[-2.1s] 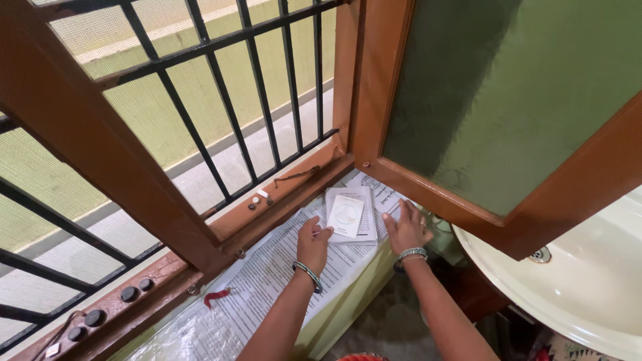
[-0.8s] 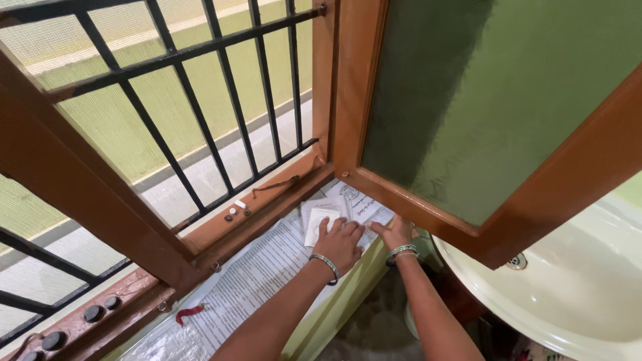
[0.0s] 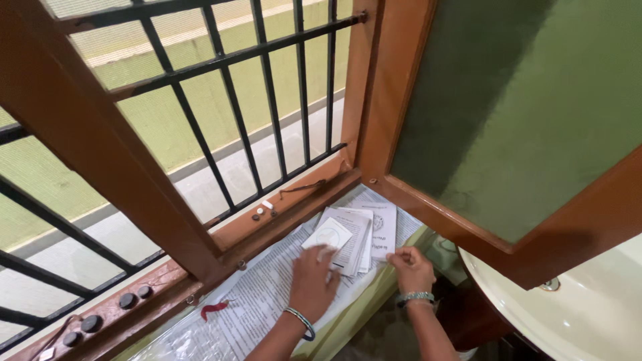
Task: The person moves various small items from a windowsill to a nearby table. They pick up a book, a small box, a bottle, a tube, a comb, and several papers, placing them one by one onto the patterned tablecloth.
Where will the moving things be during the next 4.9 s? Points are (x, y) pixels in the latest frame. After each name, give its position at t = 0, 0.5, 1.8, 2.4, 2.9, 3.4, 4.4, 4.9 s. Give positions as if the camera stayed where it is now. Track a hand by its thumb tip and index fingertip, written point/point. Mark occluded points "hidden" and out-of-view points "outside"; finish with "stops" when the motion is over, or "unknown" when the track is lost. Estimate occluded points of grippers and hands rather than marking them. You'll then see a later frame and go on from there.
small white card packet with round print: (327, 239) (331, 247) (288, 290) (304, 309) (281, 322) (270, 307) stops
small page with dense text: (347, 237) (344, 236) (284, 261) (324, 266) (332, 282) outside outside outside
cover page with round emblem: (378, 227) (375, 243) (369, 244) stops
left hand: (335, 274)/(334, 252) (312, 264)/(308, 250) (273, 317)/(271, 286) (261, 307)/(262, 295) (263, 334)/(264, 302) outside/(271, 345) outside outside
right hand: (390, 256)/(396, 254) (366, 282)/(371, 279) (302, 302)/(305, 296) (334, 309)/(341, 308) (324, 323)/(331, 321) outside outside outside

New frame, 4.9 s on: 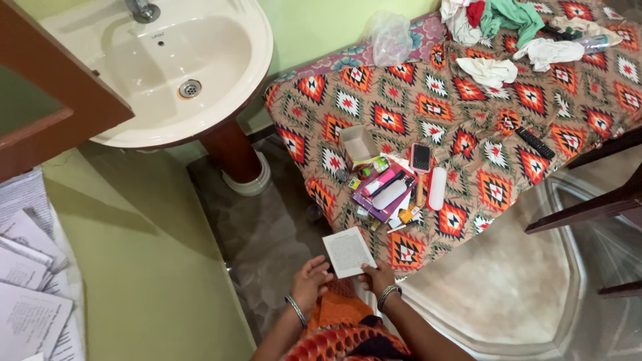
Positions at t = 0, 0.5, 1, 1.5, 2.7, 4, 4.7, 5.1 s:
small page with dense text: (349, 252) (393, 202) (400, 163) (385, 164) (385, 164) (385, 164) hidden hidden
small page with a few centered lines: (28, 321) (28, 321) (28, 321) (28, 321) (36, 288) (316, 221) (397, 172) (396, 171)
left hand: (325, 272)/(323, 258) (346, 230)/(348, 224) (339, 217)/(338, 215) (311, 219)/(312, 216) outside (306, 231)/(301, 220) (346, 214)/(340, 208) (289, 235)/(286, 232)
right hand: (363, 264)/(364, 263) (396, 225)/(397, 220) (397, 186)/(394, 184) (363, 196)/(360, 191) (45, 291)/(58, 286) (335, 229)/(334, 228) (398, 184)/(397, 181) (334, 205)/(330, 204)

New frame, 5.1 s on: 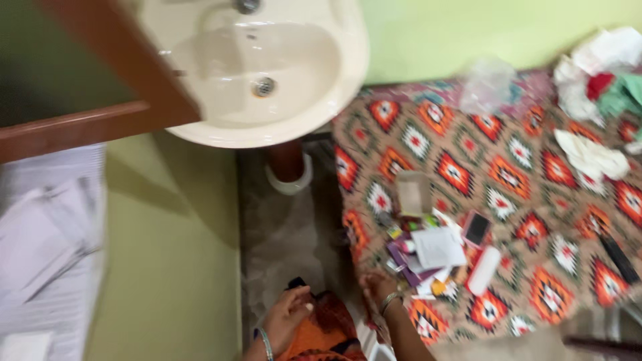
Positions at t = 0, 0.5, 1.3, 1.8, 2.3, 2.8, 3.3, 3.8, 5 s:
mostly blank small page with corner text: (35, 246) (35, 246) (28, 228) (44, 235) (264, 233) (412, 283) (475, 258) (455, 253) (455, 253)
left hand: (310, 301)/(308, 290) (107, 335)/(86, 306) (41, 293)/(1, 279) (24, 297)/outside (238, 268)/(237, 256) (391, 297)/(387, 286) (394, 286)/(393, 279) (332, 281)/(332, 275) (52, 294)/(15, 274)
right hand: (367, 268)/(363, 265) (175, 261)/(169, 257) (64, 241)/(66, 224) (77, 233)/(82, 223) (290, 257)/(293, 238) (413, 316)/(411, 315) (467, 272)/(467, 271) (380, 273)/(377, 265) (79, 242)/(81, 225)

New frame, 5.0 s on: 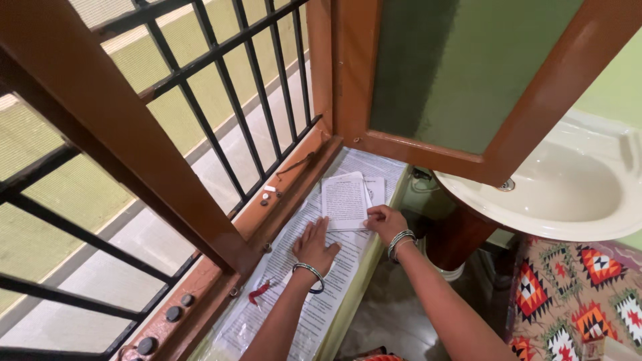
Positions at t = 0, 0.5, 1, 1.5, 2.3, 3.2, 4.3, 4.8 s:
small page with dense text and heading: (344, 200) (391, 227) (524, 354) outside outside stops
small page with printed list: hidden (343, 212) (343, 212) hidden hidden (349, 209) (378, 234) (504, 347)
left hand: (339, 247)/(324, 219) (373, 269)/(359, 236) outside/(507, 350) outside outside (340, 271)/(321, 239) (364, 257)/(362, 240) (473, 355)/(474, 340)
right hand: (365, 224)/(369, 214) (415, 246)/(417, 244) outside outside outside (375, 236)/(379, 220) (409, 258)/(409, 248) outside

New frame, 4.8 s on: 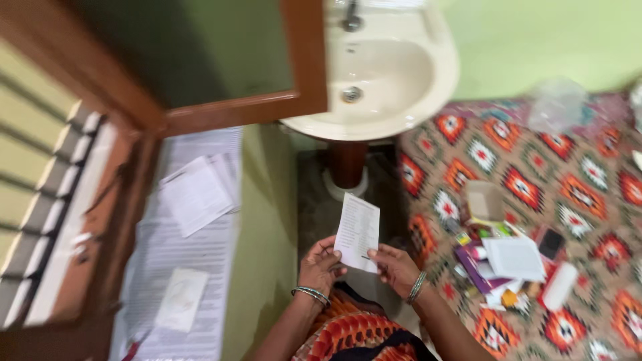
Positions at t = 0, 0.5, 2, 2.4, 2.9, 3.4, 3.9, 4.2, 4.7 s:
small page with printed list: (358, 233) (492, 296) (511, 249) (511, 249) (511, 249) (511, 249) (511, 249) (511, 249) hidden
small page with two text columns: (197, 196) (197, 196) (197, 196) (200, 184) (205, 175) (319, 194) (459, 274) (507, 283) (516, 255)
left hand: (338, 252)/(338, 240) (460, 286)/(454, 271) (286, 263)/(266, 235) (204, 235)/(171, 218) (189, 202)/(179, 193) (289, 228)/(289, 213) (425, 283)/(425, 271) (470, 294)/(471, 284) (435, 277)/(433, 269)
right hand: (371, 250)/(367, 252) (481, 300)/(481, 303) (296, 229)/(289, 225) (233, 202)/(223, 186) (244, 200)/(229, 186) (336, 214)/(328, 211) (462, 293)/(464, 297) (504, 296)/(507, 301) (532, 280)/(520, 276)

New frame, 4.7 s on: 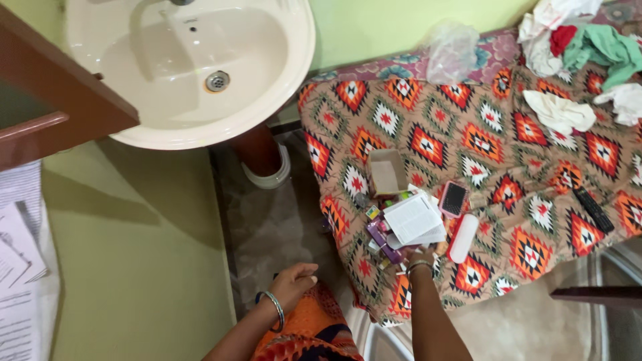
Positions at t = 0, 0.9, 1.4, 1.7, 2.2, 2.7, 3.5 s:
small page with two text columns: (412, 218) hidden hidden hidden hidden (366, 250) hidden
small printed page with dark header mark: outside outside outside outside outside (217, 244) (429, 238)
left hand: (314, 279)/(316, 268) outside/(49, 341) outside outside outside (188, 253)/(191, 242) (349, 272)/(349, 262)
right hand: (426, 242)/(417, 240) (144, 285)/(135, 278) (2, 263)/outside (36, 252)/(26, 222) (37, 253)/(40, 218) (235, 267)/(240, 255) (421, 258)/(422, 261)

